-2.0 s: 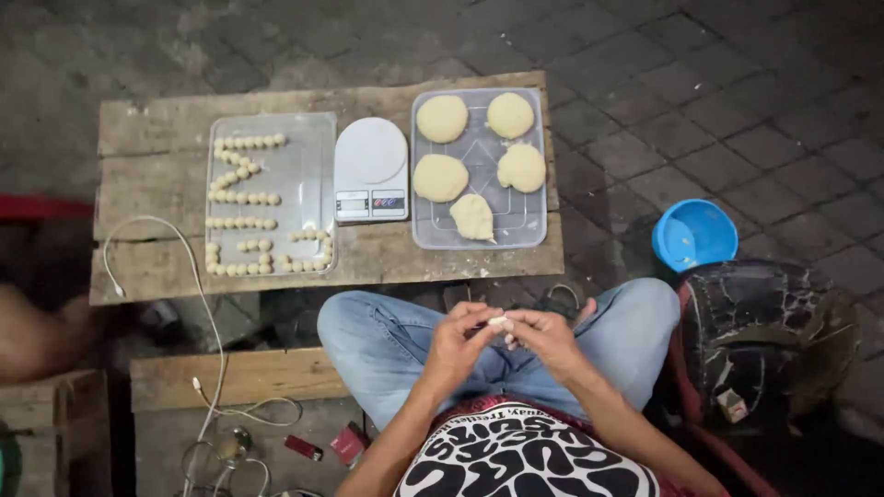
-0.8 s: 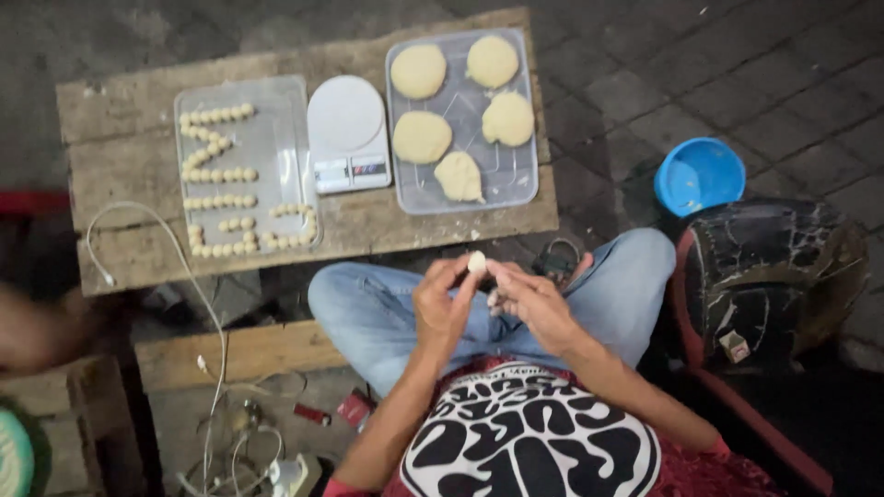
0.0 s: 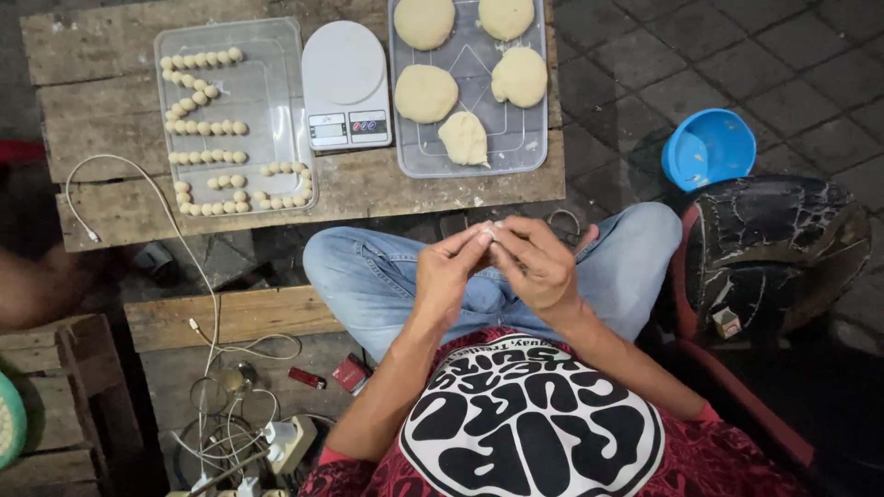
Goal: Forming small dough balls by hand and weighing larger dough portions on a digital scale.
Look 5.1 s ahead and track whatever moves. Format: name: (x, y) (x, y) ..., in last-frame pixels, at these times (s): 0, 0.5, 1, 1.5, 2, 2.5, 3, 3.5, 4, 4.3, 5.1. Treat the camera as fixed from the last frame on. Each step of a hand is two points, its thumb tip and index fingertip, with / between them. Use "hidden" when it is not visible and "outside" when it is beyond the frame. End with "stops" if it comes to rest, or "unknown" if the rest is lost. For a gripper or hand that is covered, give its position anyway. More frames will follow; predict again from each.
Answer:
small dough ball: (488, 229) (487, 250) (486, 242) (469, 236) hidden hidden hidden hidden hidden (442, 248) hidden
left hand: (491, 237)/(490, 223) (477, 242)/(479, 240) (493, 241)/(494, 238) (467, 236)/(472, 217) (461, 267)/(478, 190) (461, 243)/(475, 262) (480, 246)/(489, 234) (400, 232)/(431, 200) (461, 239)/(466, 225) (416, 214)/(452, 192) (250, 177)/(233, 163)
right hand: (491, 244)/(493, 228) (493, 255)/(497, 238) (489, 249)/(495, 237) (491, 250)/(507, 248) (456, 286)/(426, 229) (447, 257)/(429, 185) (421, 300)/(391, 258) (414, 286)/(389, 228) (418, 251)/(392, 203) (463, 213)/(430, 149) (623, 209)/(628, 189)

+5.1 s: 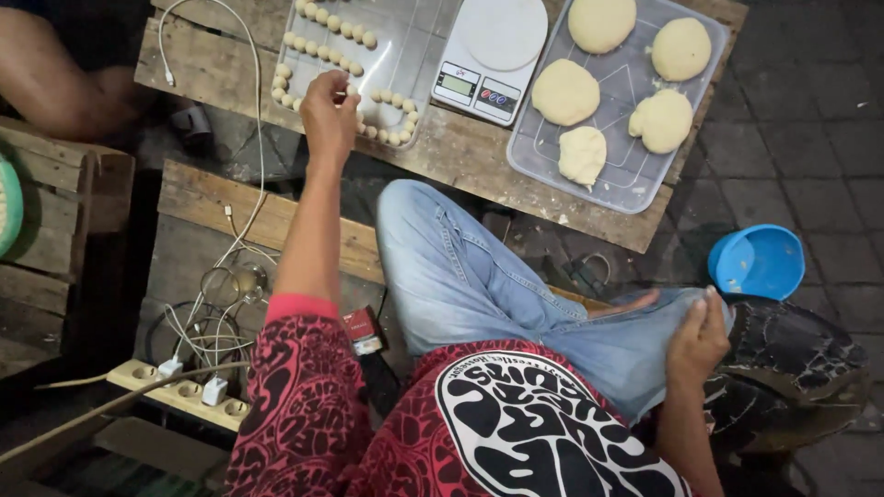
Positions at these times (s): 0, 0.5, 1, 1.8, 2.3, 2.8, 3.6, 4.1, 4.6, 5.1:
small dough ball: hidden hidden hidden hidden hidden hidden (611, 239) (608, 224) (601, 241) (594, 259)
irregular lump of dough: (581, 155) (581, 155) (581, 155) (581, 155) (581, 155) (571, 169) (562, 163) stops
left hand: (355, 102)/(346, 79) (359, 97)/(360, 87) (358, 97)/(362, 85) (547, 231)/(555, 217) (572, 224)/(607, 204) (558, 218)/(594, 193) (578, 247)/(582, 228) (561, 255)/(562, 240) (564, 255)/(564, 240) (587, 267)/(588, 244)
right hand: (699, 307)/(710, 291) (701, 301)/(703, 290) (700, 298)/(703, 288) (578, 215)/(614, 201) (595, 210)/(602, 205) (592, 228)/(595, 220) (603, 242)/(607, 235) (589, 224)/(601, 220) (587, 240)/(594, 238) (596, 256)/(583, 256)

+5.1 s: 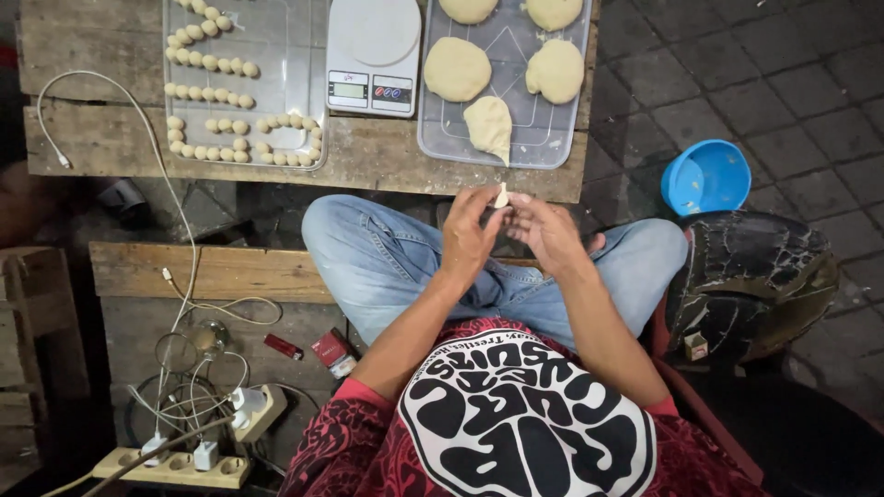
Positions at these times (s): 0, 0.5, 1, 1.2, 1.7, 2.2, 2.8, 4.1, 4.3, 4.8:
small dough ball: (501, 197) (489, 192) (470, 167) (401, 80) (384, 45) (368, 12) stops
irregular lump of dough: (488, 126) (488, 126) (488, 126) (488, 126) (488, 126) (488, 126) (488, 126) (491, 106) (489, 103) (494, 95)
left hand: (508, 209)/(501, 187) (483, 195)/(475, 179) (471, 168)/(467, 161) (397, 79)/(392, 73) (363, 22)/outside (340, 157)/(332, 132) (373, 171)/(366, 168) (510, 143)/(520, 123) (510, 140)/(518, 128) (529, 144)/(520, 130)
right hand: (518, 197)/(508, 200) (530, 204)/(516, 193) (525, 204)/(523, 178) (537, 208)/(531, 190) (624, 233)/(621, 217) (667, 219)/(667, 217) (530, 139)/(539, 120) (520, 149)/(520, 138) (530, 147)/(531, 138) (560, 131)/(550, 105)

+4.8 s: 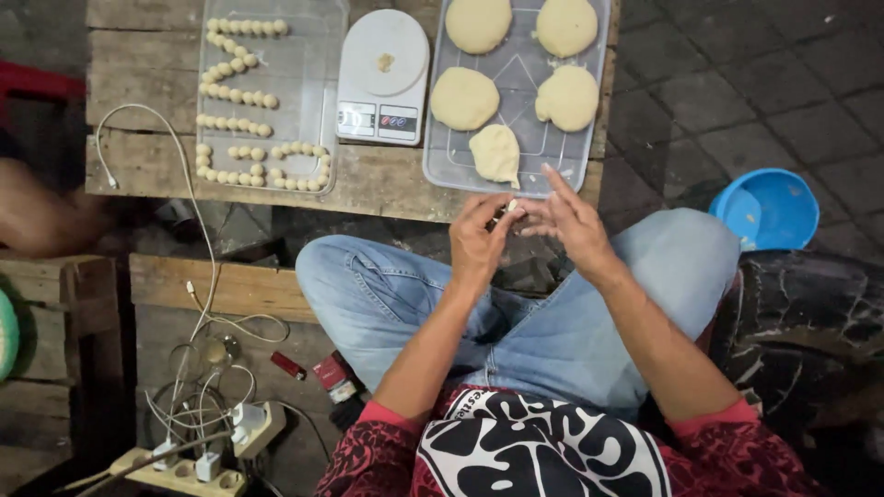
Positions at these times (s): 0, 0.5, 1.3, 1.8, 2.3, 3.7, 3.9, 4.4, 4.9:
small dough ball: (385, 62) (369, 73) (502, 266) (502, 282) (491, 278) hidden hidden hidden hidden
left hand: (521, 209)/(512, 195) (369, 87)/(348, 66) (492, 281)/(494, 266) (493, 300)/(485, 283) (465, 265)/(487, 248) (474, 262)/(505, 258) (424, 291)/(463, 245) (492, 279)/(501, 245) (548, 297)/(529, 231)
right hand: (555, 196)/(550, 167) (567, 207)/(557, 190) (501, 280)/(508, 258) (498, 284)/(501, 272) (480, 293)/(486, 278) (468, 296)/(444, 229) (434, 360)/(393, 314) (475, 297)/(457, 234) (522, 246)/(487, 223)

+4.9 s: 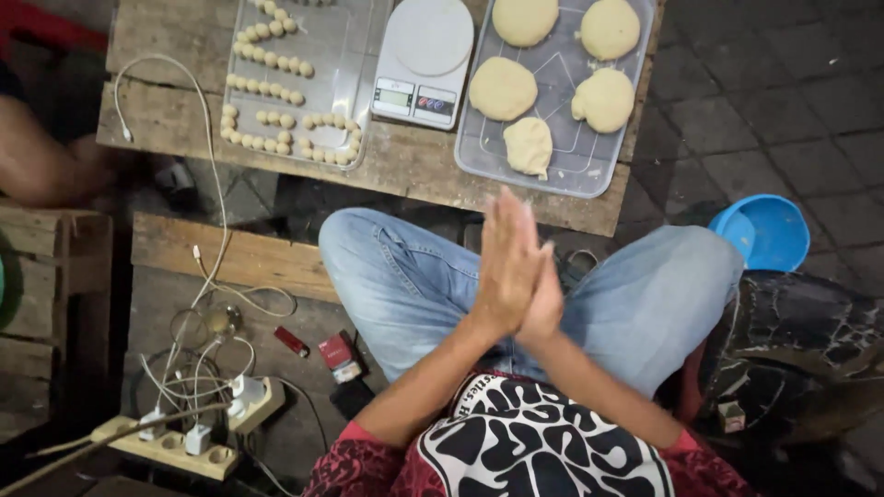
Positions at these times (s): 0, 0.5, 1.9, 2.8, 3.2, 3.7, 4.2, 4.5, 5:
small dough ball: hidden (516, 253) (528, 259) (534, 262) (534, 264) hidden hidden hidden hidden
left hand: (578, 284)/(565, 218) (387, 244)/(374, 239) (376, 400)/(326, 417) (377, 406)/(343, 424) (362, 401)/(316, 418) (471, 260)/(525, 241) (496, 305)/(512, 323) (524, 318)/(537, 317) (503, 291)/(517, 273)
right hand: (554, 233)/(519, 207) (531, 235)/(507, 227) (540, 229)/(513, 230) (546, 238)/(520, 237) (547, 237)/(518, 238) (465, 346)/(453, 285) (475, 303)/(460, 242) (490, 294)/(482, 229) (469, 353)/(442, 285)

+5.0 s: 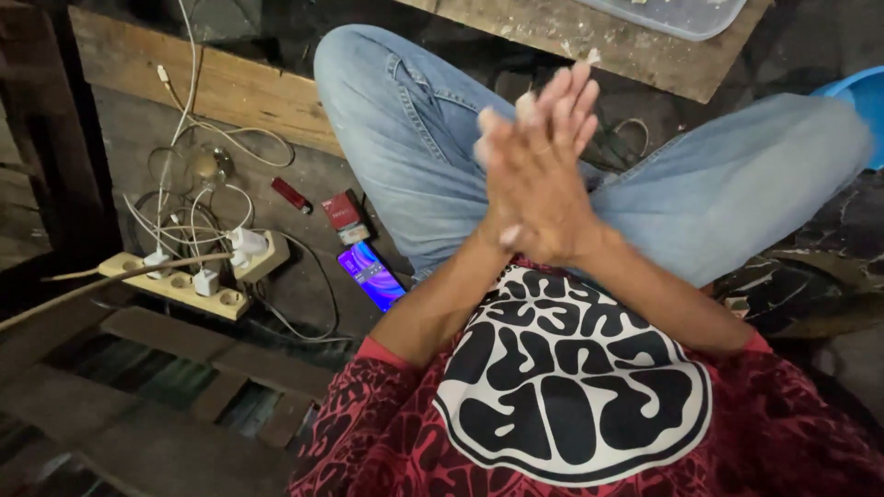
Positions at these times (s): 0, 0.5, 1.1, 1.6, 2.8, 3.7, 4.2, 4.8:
small dough ball: hidden (504, 146) outside hidden outside stops
irregular lump of dough: outside outside outside outside outside (620, 3) outside outside
left hand: (545, 159)/(564, 140) (521, 146)/(518, 131) outside outside (565, 54)/(547, 10) outside/(544, 7) outside/(539, 8) outside/(534, 13)
right hand: (502, 226)/(475, 139) (613, 125)/(613, 63) (720, 83)/(708, 76) (714, 82)/(703, 76) outside (570, 30)/outside (590, 15)/outside (593, 11)/outside

